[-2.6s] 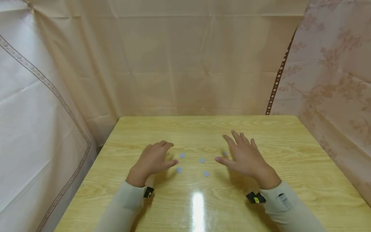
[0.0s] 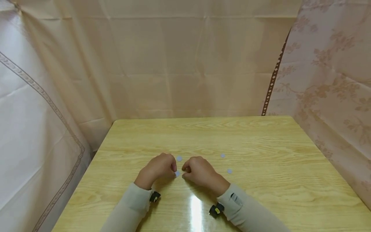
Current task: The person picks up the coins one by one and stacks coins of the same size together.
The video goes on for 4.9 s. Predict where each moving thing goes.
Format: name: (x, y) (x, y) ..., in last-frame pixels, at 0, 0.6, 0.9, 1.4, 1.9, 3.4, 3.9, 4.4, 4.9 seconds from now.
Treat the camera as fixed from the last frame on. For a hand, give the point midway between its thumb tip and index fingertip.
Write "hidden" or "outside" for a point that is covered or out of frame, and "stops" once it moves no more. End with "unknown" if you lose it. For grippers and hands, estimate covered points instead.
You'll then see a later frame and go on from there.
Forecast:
large silver coin: (177, 174) (179, 175) (179, 175) (179, 174) (179, 173) (191, 172) (194, 172) (195, 177) (196, 179)
left hand: (176, 175) (176, 175) (176, 176) (177, 175) (177, 173) (188, 173) (191, 173) (193, 178) (192, 179)
right hand: (183, 173) (182, 173) (182, 173) (182, 173) (181, 173) (194, 172) (198, 171) (199, 177) (199, 179)

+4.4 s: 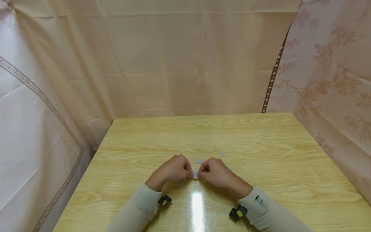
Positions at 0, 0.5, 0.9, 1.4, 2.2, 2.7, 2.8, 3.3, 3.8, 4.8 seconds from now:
left hand: (193, 176) (192, 178) (193, 178) (193, 179) (193, 179) (191, 175) (190, 173) (183, 164) (180, 158) (180, 156)

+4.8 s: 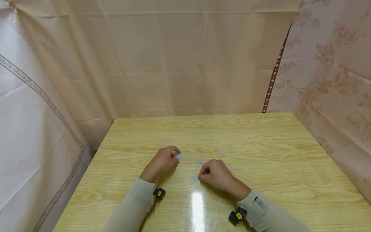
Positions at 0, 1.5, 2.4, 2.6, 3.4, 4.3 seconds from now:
large silver coin: (179, 157) (180, 161) (183, 163) (184, 164) (190, 170) (193, 173)
left hand: (181, 156) (180, 162) (182, 162) (182, 162) (188, 168) (191, 171)

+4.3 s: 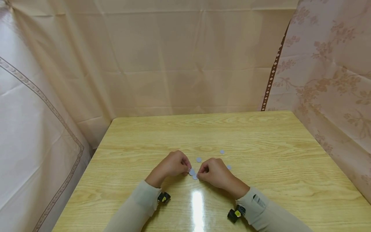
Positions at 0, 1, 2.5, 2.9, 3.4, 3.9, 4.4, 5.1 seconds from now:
large silver coin: (195, 177) (196, 177) (196, 177) (193, 176) (183, 172) (177, 169) (178, 169) hidden
large silver coin: (192, 172) (194, 175) (195, 175) (193, 175) (183, 171) (177, 169) stops
left hand: (190, 170) (191, 173) (193, 177) (191, 176) (182, 172) (176, 169) stops
right hand: (199, 177) (200, 178) (199, 177) (196, 176) (187, 172) (181, 168) (182, 170) (195, 168)

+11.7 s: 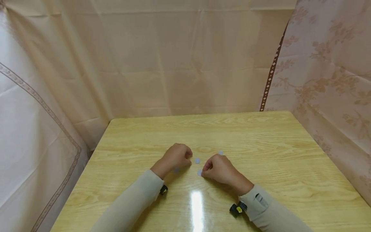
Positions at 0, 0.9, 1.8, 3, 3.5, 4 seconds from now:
medium silver coin: (197, 161) (198, 161) (197, 159) (199, 165) (200, 169) (200, 170)
left hand: (191, 159) (198, 163) (196, 161) (199, 166) (199, 170) (198, 171)

